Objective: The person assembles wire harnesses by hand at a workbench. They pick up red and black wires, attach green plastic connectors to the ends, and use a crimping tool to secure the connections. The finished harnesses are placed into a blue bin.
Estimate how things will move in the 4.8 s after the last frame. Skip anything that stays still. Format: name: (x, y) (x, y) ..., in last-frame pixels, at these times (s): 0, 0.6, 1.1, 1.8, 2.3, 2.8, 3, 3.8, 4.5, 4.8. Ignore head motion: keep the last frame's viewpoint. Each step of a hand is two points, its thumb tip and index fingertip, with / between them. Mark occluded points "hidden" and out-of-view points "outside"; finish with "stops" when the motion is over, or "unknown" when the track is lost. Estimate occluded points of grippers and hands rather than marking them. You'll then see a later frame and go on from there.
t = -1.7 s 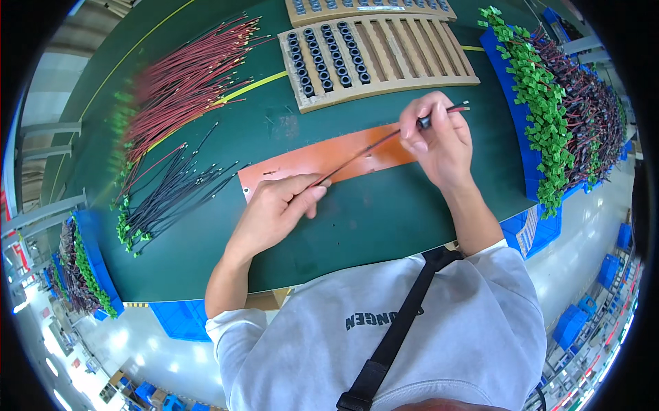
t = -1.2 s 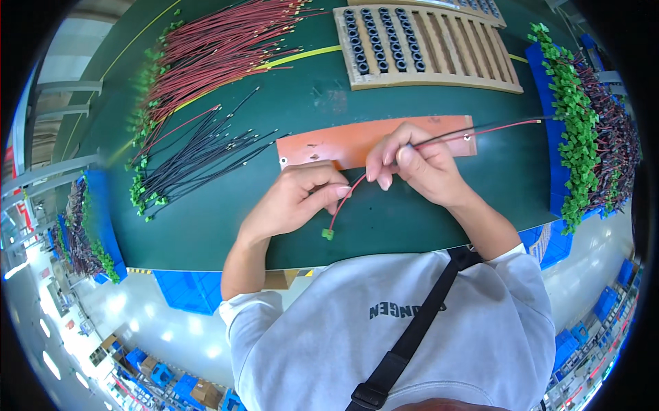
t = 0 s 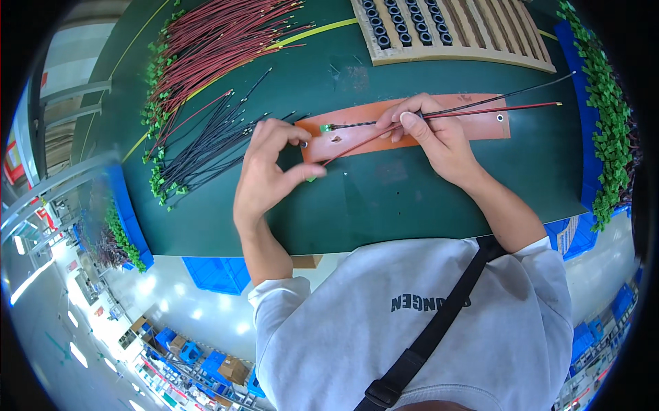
red and black wire pair with green connectors: (438, 114) (431, 115) (432, 117) (434, 114) (374, 115) (360, 122) (371, 109) (358, 96) (372, 136) (368, 138)
dark ferrite ring: (418, 114) (419, 115) (421, 116) (417, 115) (386, 129) (392, 137) (395, 141) (391, 137) stops
left hand: (317, 165)/(312, 140) (303, 151)/(305, 135) (318, 148)/(318, 136) (328, 148)/(316, 119) (364, 157)/(391, 137) (259, 116)/(264, 93) (296, 146)/(296, 136) (364, 150)/(355, 144) (386, 157)/(384, 156) (391, 152)/(384, 131)
right hand: (405, 115)/(392, 120) (406, 117)/(393, 106) (409, 120)/(395, 110) (409, 119)/(394, 116) (379, 137)/(380, 124) (385, 136)/(390, 131) (383, 126)/(393, 132) (381, 114)/(392, 132) (384, 132)/(386, 128) (398, 134)/(391, 128)

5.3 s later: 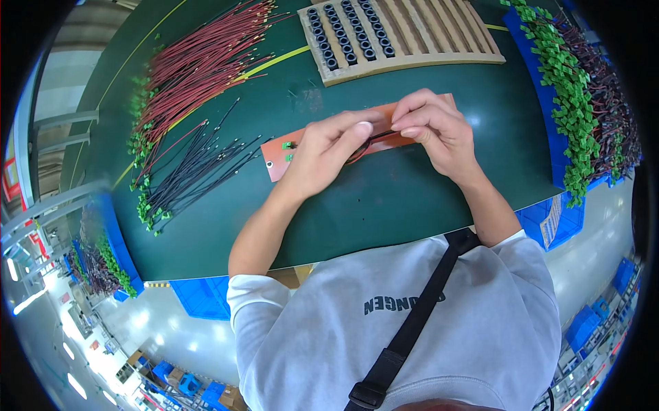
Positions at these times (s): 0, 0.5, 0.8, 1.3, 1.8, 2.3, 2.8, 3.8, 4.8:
red and black wire pair with green connectors: (369, 141) (367, 158) (365, 160) (368, 134) (368, 134) (369, 129) (374, 128) (376, 130) (383, 129)
left hand: (374, 135)/(376, 118) (378, 133)/(386, 135) (379, 132)/(386, 137) (349, 119)/(357, 110) (354, 144)/(353, 129) (362, 145)/(362, 135) (368, 136)/(368, 132) (381, 135)/(377, 111) (382, 133)/(384, 128)
right hand: (403, 123)/(400, 123) (391, 123)/(387, 126) (389, 124)/(384, 125) (404, 116)/(411, 121) (404, 118)/(413, 123) (406, 120)/(418, 124) (404, 122)/(414, 123) (409, 122)/(422, 124) (398, 123)/(409, 126)

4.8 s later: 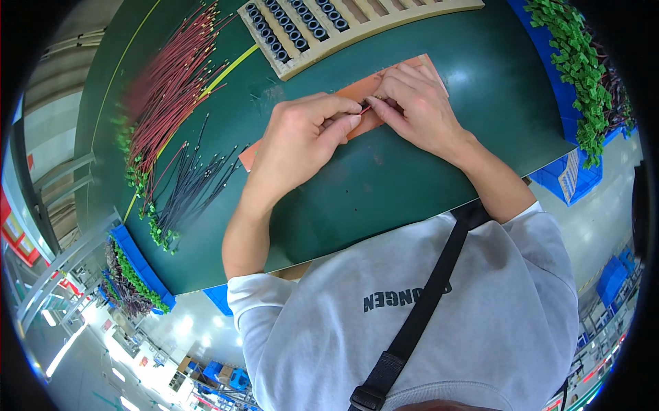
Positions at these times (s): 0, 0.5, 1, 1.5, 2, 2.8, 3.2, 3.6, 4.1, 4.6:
left hand: (353, 118)/(354, 110) (344, 122)/(348, 112) (348, 121)/(344, 111) (355, 119)/(347, 96) (357, 116)/(347, 100) (361, 110)/(355, 79) (401, 90)/(392, 96) (403, 81)/(397, 91) (405, 79)/(400, 96) (406, 83)/(394, 97)
right hand: (373, 100)/(386, 100) (372, 100)/(386, 99) (372, 100)/(385, 99) (388, 93)/(400, 93) (399, 87)/(413, 88) (418, 75)/(430, 81) (416, 77)/(426, 84) (414, 74)/(421, 74) (403, 72)/(419, 78) (405, 71)/(423, 79)

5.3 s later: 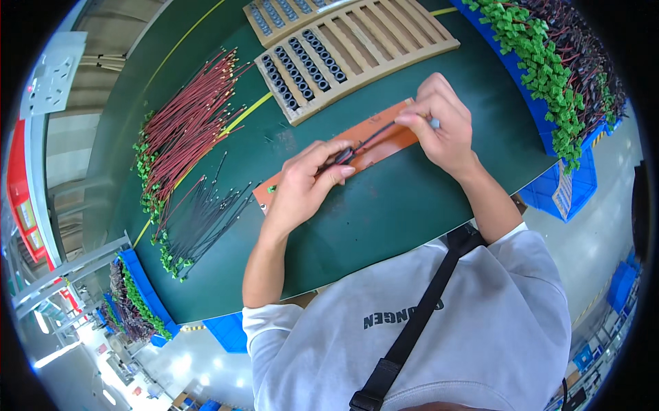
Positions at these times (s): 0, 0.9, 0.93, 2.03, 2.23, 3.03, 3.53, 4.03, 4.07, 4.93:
red and black wire pair with green connectors: (348, 154) (344, 162) (343, 162) (336, 177) (340, 172) (335, 171) (394, 155) hidden hidden (555, 11)
dark ferrite ring: (344, 156) (341, 164) (341, 164) (334, 177) (338, 174) (334, 174) (393, 158) hidden hidden hidden
left hand: (347, 171)/(348, 143) (346, 171)/(344, 145) (345, 171)/(344, 145) (337, 183)/(336, 165) (337, 181)/(336, 164) (336, 184)/(331, 170) (327, 235)/(310, 207) (345, 176)/(345, 172) stops
right hand: (392, 119)/(409, 114) (362, 140)/(352, 142) (362, 139)/(352, 144) (360, 172)/(354, 169) (360, 159)/(354, 158) (352, 166)/(347, 158) (413, 124)/(403, 119) unknown

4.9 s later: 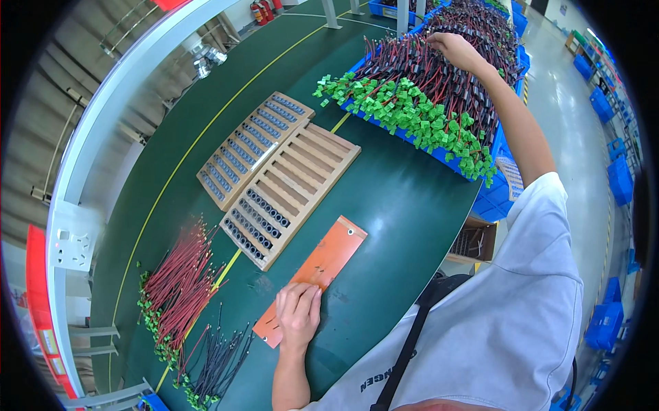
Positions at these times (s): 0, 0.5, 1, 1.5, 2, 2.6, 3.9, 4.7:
red and black wire pair with green connectors: hidden hidden hidden hidden hidden (193, 353) (264, 301) (299, 293)
dark ferrite ring: (285, 223) (285, 223) (285, 223) (285, 223) (285, 223) (285, 223) (298, 230) (296, 288)
left hand: (319, 291)/(316, 288) (319, 287)/(316, 284) (305, 280)/(301, 279) (284, 306)/(279, 300) (198, 345)/(196, 336) (197, 351)/(194, 345) (260, 308)/(260, 301) (305, 296)/(302, 290)
right hand: (435, 43)/(429, 38) (364, 164)/(358, 156) (335, 195)/(331, 192) (345, 176)/(339, 175) (344, 185)/(339, 183) (291, 214)/(293, 204) (310, 209)/(302, 208) (309, 268)/(293, 264)

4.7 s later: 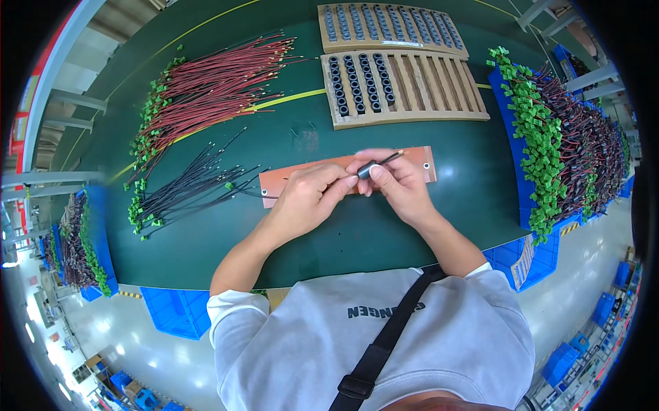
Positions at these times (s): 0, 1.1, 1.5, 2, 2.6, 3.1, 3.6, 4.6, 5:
red and black wire pair with green connectors: (348, 177) (357, 167) (347, 169) (352, 168) (352, 165) (354, 165) (351, 167) (277, 171) (290, 178)
dark ferrite ring: (366, 171) (322, 181) (320, 175) (320, 174) (322, 170) (324, 171) (322, 172) (319, 189) hidden
left hand: (351, 183)/(351, 176) (296, 211)/(295, 186) (276, 193)/(276, 178) (286, 185)/(287, 174) (281, 193)/(278, 180) (281, 197)/(281, 185) (287, 195)/(285, 188) (290, 196)/(302, 169) (221, 166)/(221, 145)
right hand: (381, 163)/(367, 146) (337, 175)/(319, 172) (333, 172)/(318, 167) (332, 171)/(318, 165) (334, 168)/(320, 162) (333, 169)/(321, 164) (332, 171)/(320, 165) (314, 194)/(311, 185) (317, 192)/(316, 188)

